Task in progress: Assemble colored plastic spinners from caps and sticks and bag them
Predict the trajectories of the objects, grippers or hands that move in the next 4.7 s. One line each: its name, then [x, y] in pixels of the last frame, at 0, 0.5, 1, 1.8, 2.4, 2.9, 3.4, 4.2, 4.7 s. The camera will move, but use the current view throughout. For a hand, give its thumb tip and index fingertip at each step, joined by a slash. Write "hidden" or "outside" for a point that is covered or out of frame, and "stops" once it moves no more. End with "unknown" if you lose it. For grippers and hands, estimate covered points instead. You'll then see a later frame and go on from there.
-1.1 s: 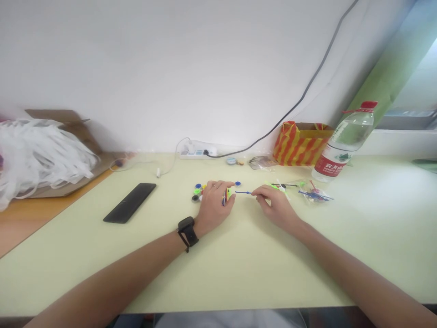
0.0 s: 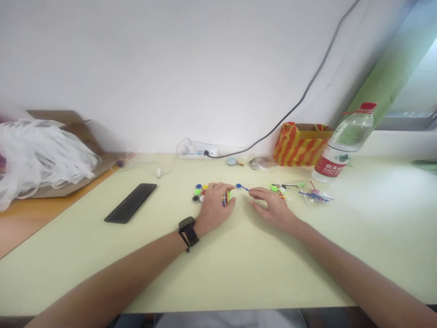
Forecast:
blue plastic stick: [248, 190] [248, 203] [241, 203] [237, 204] [238, 208] [247, 204] [246, 198] [247, 201] [247, 197]
blue plastic cap: [238, 186] [239, 206] [237, 203] [239, 202] [242, 206] [245, 201] [244, 197] [246, 200] [245, 197]
left hand: [233, 198]/[236, 192] [243, 211]/[243, 207] [245, 206]/[243, 203] [244, 207]/[247, 203] [246, 210]/[247, 208] [247, 206]/[246, 200] [244, 201]/[243, 195] [247, 206]/[247, 198] [244, 201]/[243, 195]
right hand: [252, 202]/[246, 197] [255, 193]/[260, 209] [253, 199]/[251, 204] [251, 204]/[246, 202] [250, 202]/[247, 200] [254, 195]/[252, 197] [262, 189]/[273, 215] [250, 202]/[253, 202] [254, 197]/[259, 173]

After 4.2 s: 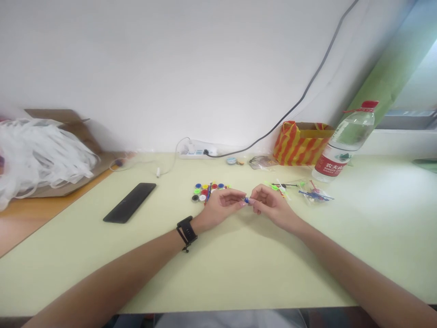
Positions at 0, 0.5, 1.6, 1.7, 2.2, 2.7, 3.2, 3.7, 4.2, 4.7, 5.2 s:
right hand: [250, 201]/[254, 202] [254, 196]/[259, 172] [262, 186]/[270, 214] [258, 189]/[261, 207] [249, 202]/[249, 196] [256, 202]/[251, 186] [251, 204]/[248, 189] [253, 202]/[248, 200] [250, 202]/[252, 199] [253, 203]/[252, 182] [252, 201]/[257, 203]

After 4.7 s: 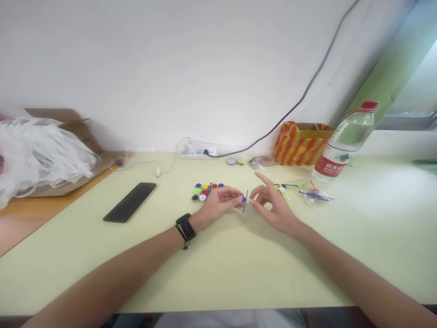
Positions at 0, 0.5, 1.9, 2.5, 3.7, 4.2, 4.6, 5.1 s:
right hand: [253, 203]/[251, 182] [252, 200]/[257, 203] [251, 200]/[252, 197] [254, 200]/[256, 177] [252, 205]/[246, 195] [250, 200]/[258, 209] [251, 203]/[250, 199] [252, 200]/[253, 180]

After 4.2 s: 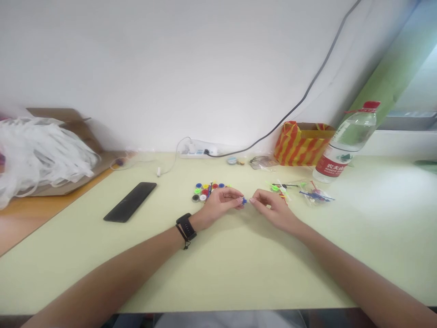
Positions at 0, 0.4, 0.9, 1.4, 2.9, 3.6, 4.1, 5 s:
blue plastic stick: [246, 201] [247, 203] [246, 201] [246, 201] [240, 196] [253, 212] [245, 209] [246, 213]
blue plastic cap: [244, 201] [246, 202] [244, 200] [244, 201] [239, 195] [249, 217] [244, 210] [245, 214]
yellow plastic spinner: hidden hidden hidden hidden [267, 204] [263, 211] [260, 216] [261, 221]
red plastic spinner: [282, 197] [282, 197] hidden hidden [282, 199] [274, 203] [268, 207] [267, 204]
green plastic spinner: [275, 189] [275, 189] hidden hidden [255, 196] [251, 195] hidden hidden
black plastic spinner: [285, 186] [285, 186] [285, 186] [285, 186] [262, 195] [258, 196] hidden hidden
left hand: [245, 201]/[244, 198] [246, 204]/[245, 200] [244, 201]/[244, 198] [245, 202]/[244, 198] [242, 197]/[242, 195] [256, 225]/[261, 210] [249, 219]/[252, 201] [250, 224]/[259, 214]
right hand: [251, 200]/[258, 209] [251, 203]/[250, 199] [253, 200]/[254, 180] [251, 197]/[256, 199] [255, 204]/[249, 193] [256, 200]/[251, 195] [253, 205]/[249, 201] [253, 203]/[255, 207]

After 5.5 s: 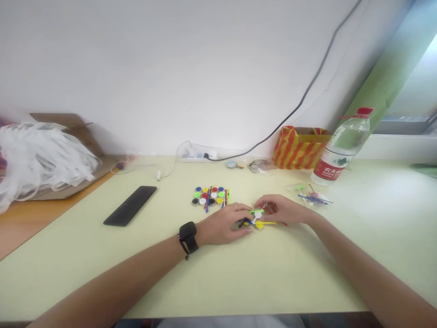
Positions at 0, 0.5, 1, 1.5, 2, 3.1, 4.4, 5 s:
blue plastic stick: [243, 221] [238, 221] [240, 220] [240, 222] hidden [241, 220] [229, 218] [229, 218]
blue plastic cap: [242, 222] [237, 222] hidden hidden hidden hidden [232, 219] [232, 219]
red plastic spinner: [269, 210] [269, 218] [272, 211] [279, 213] [270, 204] [267, 216] stops
white plastic spinner: [258, 215] [257, 218] [260, 219] [262, 218] [262, 218] [259, 221] [264, 223] [264, 223]
clear plastic bag: hidden hidden hidden hidden hidden hidden [263, 167] [253, 175]
left hand: [252, 234]/[257, 225] [253, 235]/[257, 219] [249, 224]/[257, 216] [250, 225]/[258, 221] [250, 228]/[259, 220] [252, 226]/[252, 210] [212, 160]/[214, 160] [249, 172]/[248, 174]
right hand: [261, 221]/[257, 212] [267, 239]/[251, 211] [264, 227]/[265, 218] [281, 222]/[278, 218] [275, 210]/[267, 206] [267, 231]/[256, 210] [264, 176]/[264, 175] [258, 175]/[249, 167]

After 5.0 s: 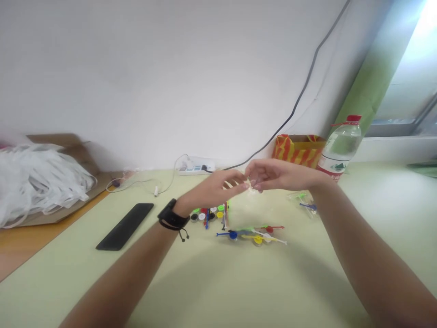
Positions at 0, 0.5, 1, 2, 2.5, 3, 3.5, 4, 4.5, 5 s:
clear plastic bag: [253, 188] [243, 183] [242, 189] [230, 181] [235, 176] [233, 169] [241, 178] [251, 185] [236, 200] [232, 204]
left hand: [248, 185]/[247, 187] [245, 185]/[243, 189] [234, 187]/[231, 190] [220, 160]/[220, 169] [225, 177]/[223, 178] [222, 167]/[221, 169] [231, 179]/[236, 176] [222, 163]/[236, 177] [221, 189]/[234, 203] [234, 220]/[256, 208]
right hand: [257, 188]/[247, 179] [246, 188]/[236, 176] [249, 186]/[247, 184] [243, 186]/[245, 183] [246, 173]/[250, 174] [254, 162]/[246, 167] [273, 175]/[234, 181] [274, 169]/[231, 185] [254, 204]/[214, 213] [250, 210]/[223, 226]

